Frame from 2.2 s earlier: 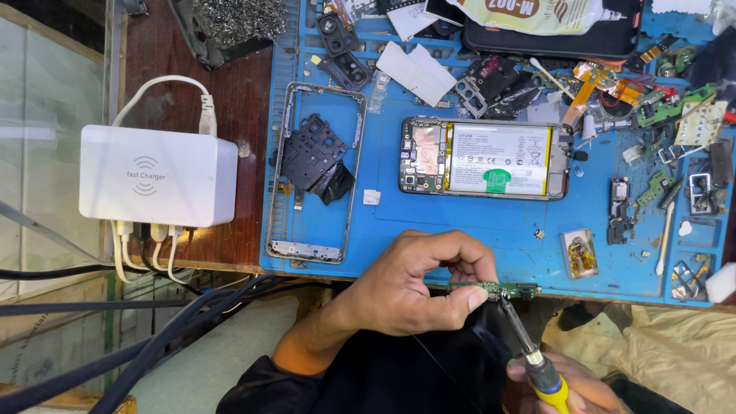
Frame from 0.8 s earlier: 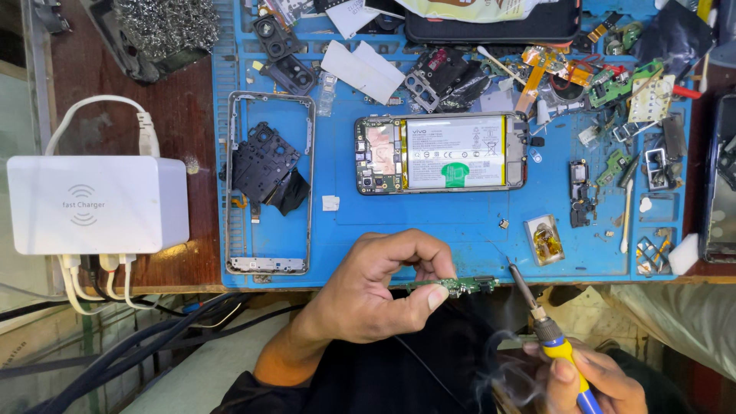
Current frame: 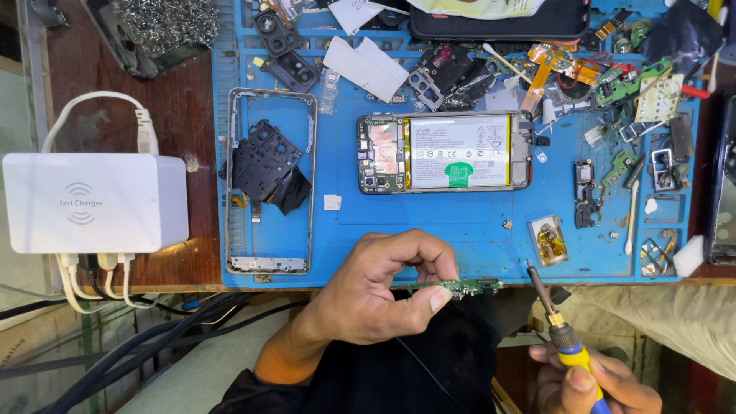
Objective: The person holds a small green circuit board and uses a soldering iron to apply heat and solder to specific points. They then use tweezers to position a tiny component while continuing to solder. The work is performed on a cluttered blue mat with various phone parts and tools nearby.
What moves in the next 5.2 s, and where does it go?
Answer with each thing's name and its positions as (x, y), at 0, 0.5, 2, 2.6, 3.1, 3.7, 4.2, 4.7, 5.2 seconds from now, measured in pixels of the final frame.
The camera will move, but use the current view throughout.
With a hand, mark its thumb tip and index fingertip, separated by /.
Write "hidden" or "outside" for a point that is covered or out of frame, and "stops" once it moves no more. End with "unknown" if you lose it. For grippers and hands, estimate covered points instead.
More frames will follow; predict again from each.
yellow and blue soldering iron: (566, 343) (556, 335) (526, 368) stops
right hand: (586, 373)/(603, 368) (577, 363)/(587, 369) (530, 387)/(521, 369) (552, 377)/(523, 369) (550, 382)/(522, 376) (527, 387)/(519, 370) (549, 379)/(518, 372) stops

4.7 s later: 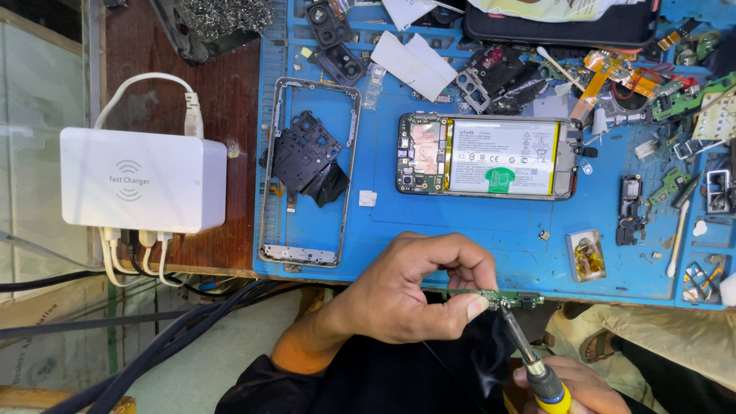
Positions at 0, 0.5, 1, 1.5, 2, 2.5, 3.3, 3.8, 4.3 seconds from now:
yellow and blue soldering iron: (544, 382) (543, 382) (589, 398) (578, 359) (574, 351) (574, 352) (590, 375) (548, 383) (544, 377)
left hand: (478, 311)/(480, 295) (478, 310)/(478, 293) (477, 311)/(480, 294) (475, 308)/(484, 288) (474, 309)/(484, 286) (477, 304)/(480, 284) stops
right hand: (559, 401)/(538, 388) (566, 401)/(539, 384) (589, 397)/(574, 384) (595, 386)/(592, 373) (580, 372)/(570, 364) (578, 373)/(571, 366) (594, 393)/(573, 378) (542, 400)/(544, 376) (538, 394)/(545, 371)

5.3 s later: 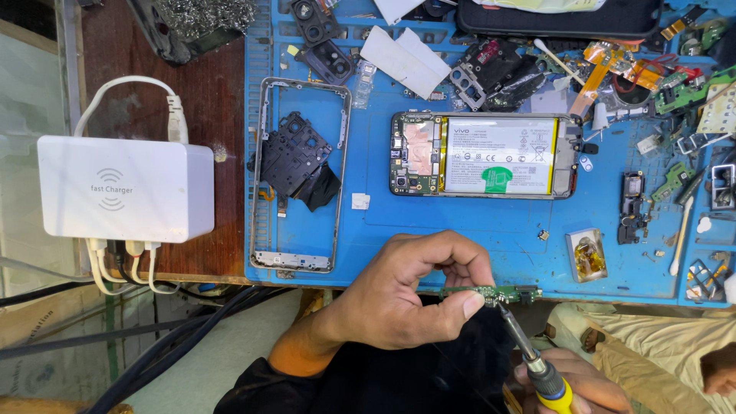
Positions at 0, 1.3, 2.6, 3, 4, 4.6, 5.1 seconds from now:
small green circuit board: (490, 294) (508, 264) hidden hidden (482, 252) stops
yellow and blue soldering iron: (546, 380) (607, 399) (651, 412) (657, 371) outside (632, 350) (553, 371)
metal tweezers: hidden hidden hidden hidden outside (398, 366) (410, 316)
left hand: (474, 306)/(479, 288) (499, 291)/(493, 269) (618, 255)/(625, 240) outside unknown
right hand: (547, 391)/(555, 369) outside/(587, 398) outside (641, 391)/(612, 368) outside (557, 352)/(607, 380) (535, 363)/(529, 361)

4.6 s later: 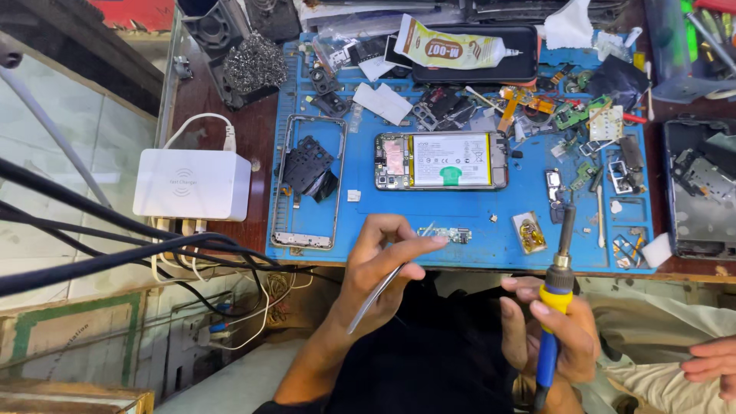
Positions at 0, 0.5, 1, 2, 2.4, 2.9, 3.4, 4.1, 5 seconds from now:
yellow and blue soldering iron: (558, 286) (519, 334) (494, 312) stops
metal tweezers: (382, 287) (388, 248) (403, 232) (404, 237) stops
left hand: (422, 274)/(427, 248) (432, 250)/(422, 228) (436, 230)/(433, 221) (440, 238)/(435, 233) (439, 238)/(433, 231) (440, 237)/(434, 230) stops
right hand: (511, 304)/(543, 309) (507, 335)/(497, 325) (496, 326)/(518, 314) (492, 325)/(511, 318) (493, 320)/(511, 316) (492, 323)/(510, 317) (497, 318)/(511, 313) (493, 318)/(508, 315) (498, 321)/(514, 320)

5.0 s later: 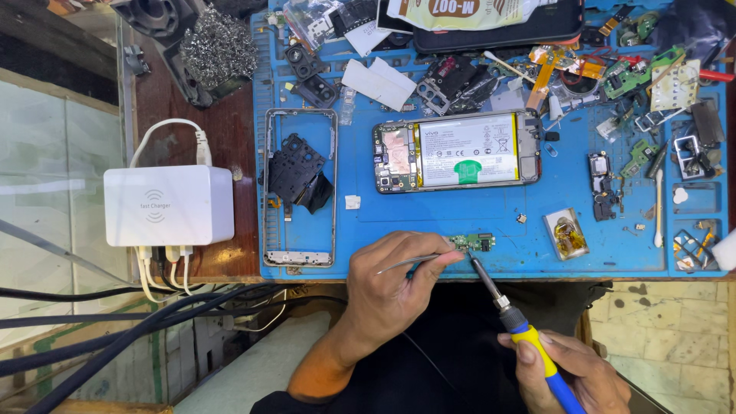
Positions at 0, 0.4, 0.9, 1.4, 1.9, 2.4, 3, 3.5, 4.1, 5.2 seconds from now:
yellow and blue soldering iron: (517, 323) (518, 323) (517, 321) (516, 319) (516, 322) (632, 295) (554, 260) (570, 336) (562, 336) (517, 328)
small clear box of amber flux: (566, 233) (566, 233) (566, 233) (566, 233) (566, 233) (566, 233) (503, 257) (497, 243) stops
right hand: (526, 339)/(546, 338) (527, 340)/(546, 339) (525, 343)/(545, 338) (524, 340)/(544, 335) (526, 340)/(545, 335) (571, 300)/(617, 302) (498, 277)/(533, 268) (570, 360)/(609, 348) (571, 359)/(580, 352) (524, 350)/(549, 338)

